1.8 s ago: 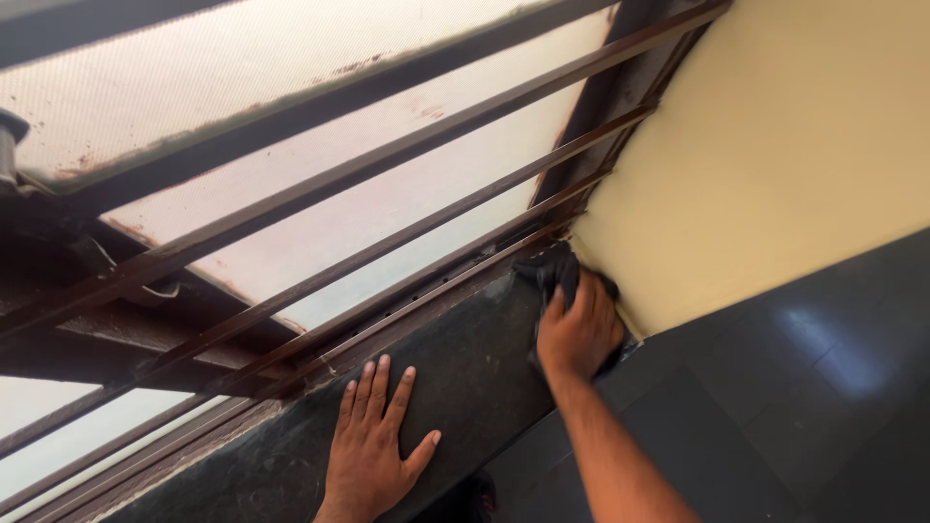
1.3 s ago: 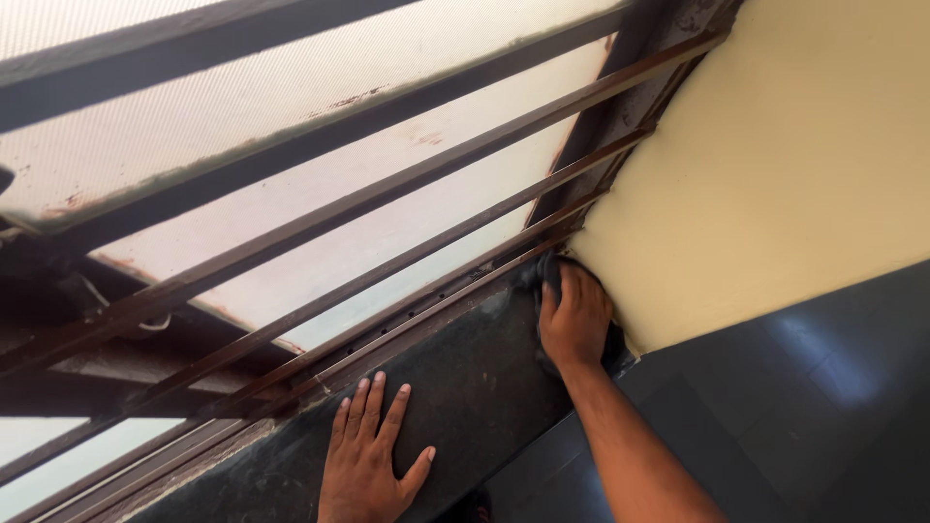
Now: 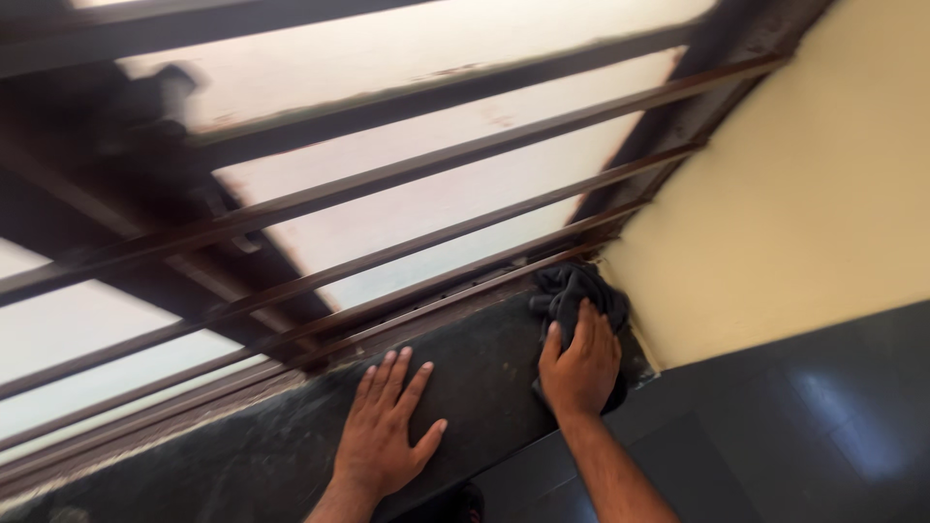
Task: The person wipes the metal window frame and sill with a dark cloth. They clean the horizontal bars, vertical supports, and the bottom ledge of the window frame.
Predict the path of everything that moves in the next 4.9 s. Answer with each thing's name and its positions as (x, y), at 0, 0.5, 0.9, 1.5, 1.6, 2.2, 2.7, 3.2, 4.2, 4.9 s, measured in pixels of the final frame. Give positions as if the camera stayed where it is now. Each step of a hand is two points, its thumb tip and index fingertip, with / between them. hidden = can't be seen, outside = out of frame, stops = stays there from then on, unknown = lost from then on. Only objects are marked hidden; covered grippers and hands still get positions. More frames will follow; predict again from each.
dark cloth: (577, 305) (327, 387) (5, 513) outside outside outside outside outside outside outside
left hand: (441, 425)/(423, 363) (316, 474)/(279, 425) outside outside outside outside outside outside outside outside
right hand: (553, 328)/(583, 302) (309, 450)/(306, 399) outside outside outside outside outside outside outside outside

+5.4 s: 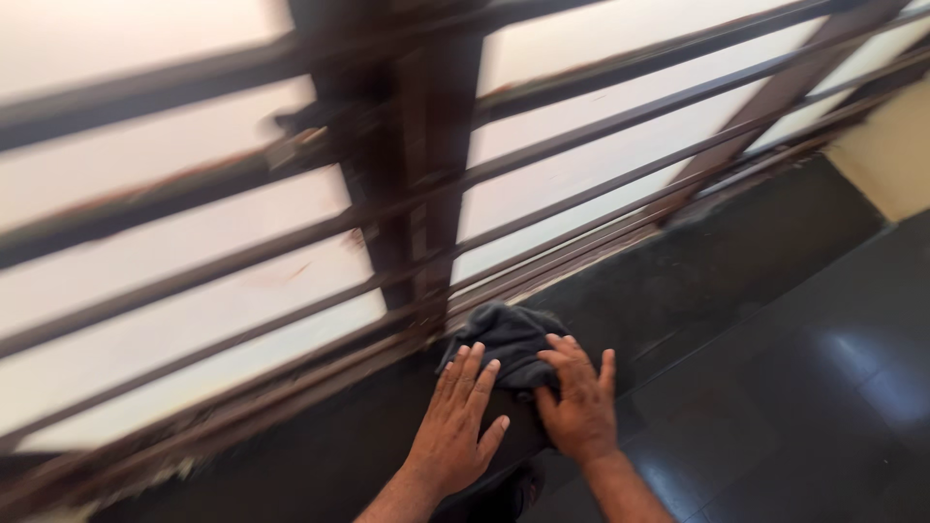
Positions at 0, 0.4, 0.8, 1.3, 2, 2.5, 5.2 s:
dark cloth: (511, 346) (605, 270) (606, 316) (713, 223) (495, 379) (501, 298) (658, 220)
left hand: (501, 421)/(487, 363) (516, 384)/(492, 333) (506, 386)/(486, 340) (513, 379)/(496, 329) (463, 449)/(457, 396) (374, 400)/(360, 344) unknown
right hand: (538, 385)/(542, 354) (606, 277)/(628, 249) (627, 326)/(635, 305) (689, 242)/(719, 223) (494, 431)/(500, 404) (486, 313)/(514, 288) (657, 201)/(700, 199)

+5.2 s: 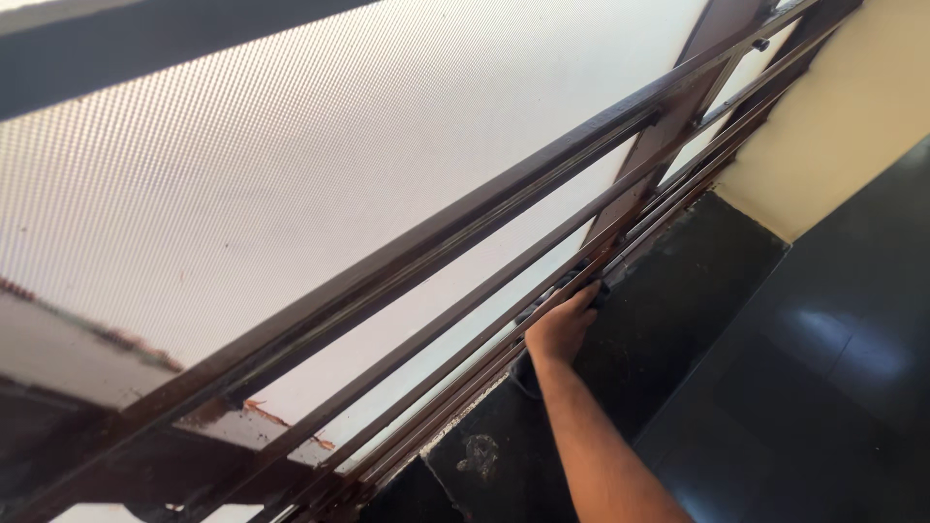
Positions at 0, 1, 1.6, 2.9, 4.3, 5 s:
dark cloth: (559, 312) outside outside outside (559, 402) (678, 279)
right hand: (553, 294)/(595, 283) outside outside outside (564, 431)/(571, 399) (685, 289)/(689, 270)

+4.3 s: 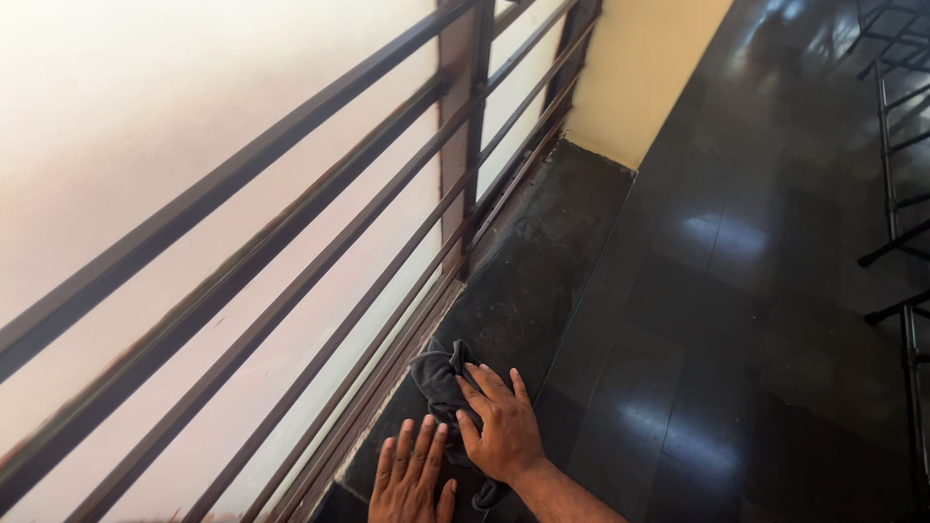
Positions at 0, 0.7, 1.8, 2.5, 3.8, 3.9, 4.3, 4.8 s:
dark cloth: (450, 389) (526, 237) (561, 176) (604, 178) (599, 177) (603, 171) (589, 172) (510, 253)
left hand: (456, 477)/(436, 426) (579, 305)/(530, 244) (562, 275)/(518, 232) (563, 247)/(528, 212) (579, 297)/(546, 257) (583, 298)/(550, 256) (582, 297)/(544, 263) (494, 384)/(442, 364)
right hand: (461, 414)/(462, 381) (535, 244)/(535, 225) (555, 177)/(548, 165) (605, 188)/(611, 172) (601, 181)/(608, 160) (606, 171)/(610, 149) (582, 189)/(583, 162) (525, 264)/(501, 242)

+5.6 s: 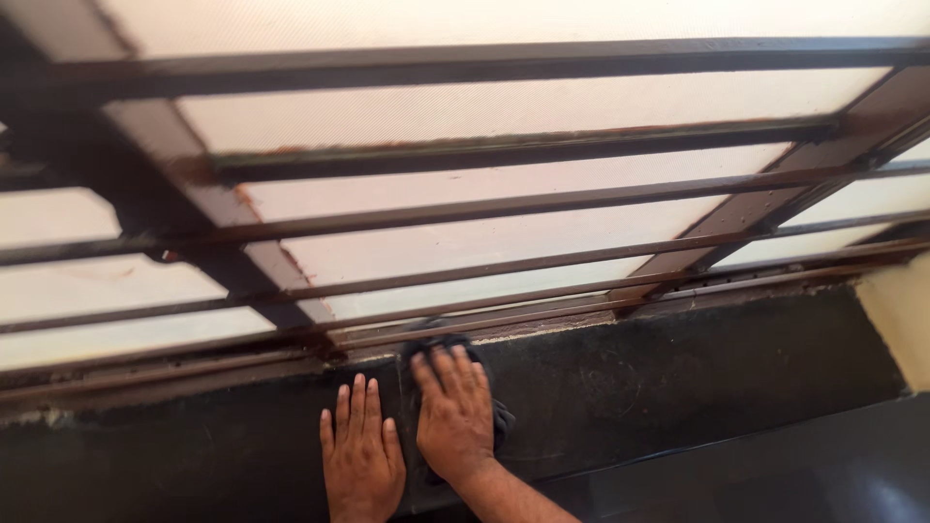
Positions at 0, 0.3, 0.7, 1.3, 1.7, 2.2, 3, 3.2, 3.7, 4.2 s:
dark cloth: (450, 385) (432, 423) (309, 470) outside outside (92, 428) outside outside outside outside
left hand: (390, 420)/(368, 384) (390, 441)/(358, 393) outside/(260, 484) outside outside outside outside outside outside outside
right hand: (428, 395)/(425, 358) (459, 467)/(429, 434) (318, 512)/(284, 490) outside outside (128, 425)/(118, 396) outside outside outside outside

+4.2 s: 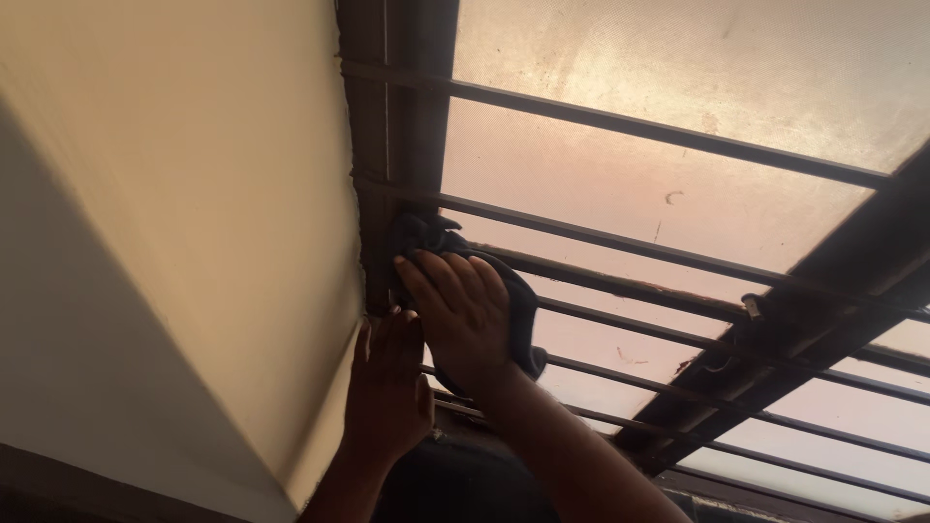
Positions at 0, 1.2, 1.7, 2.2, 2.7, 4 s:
dark cloth: (465, 291) (472, 338) (703, 396) (459, 372) (616, 413) (609, 476)
left hand: (420, 375)/(415, 316) (400, 394)/(390, 357) (450, 393)/(455, 349) (403, 473)/(390, 416) (464, 393)/(445, 352) (575, 451)/(565, 444)
right hand: (425, 294)/(415, 262) (404, 382)/(399, 347) (687, 433)/(670, 411) (417, 379)/(404, 353) (603, 433)/(580, 413) (640, 443)/(657, 430)

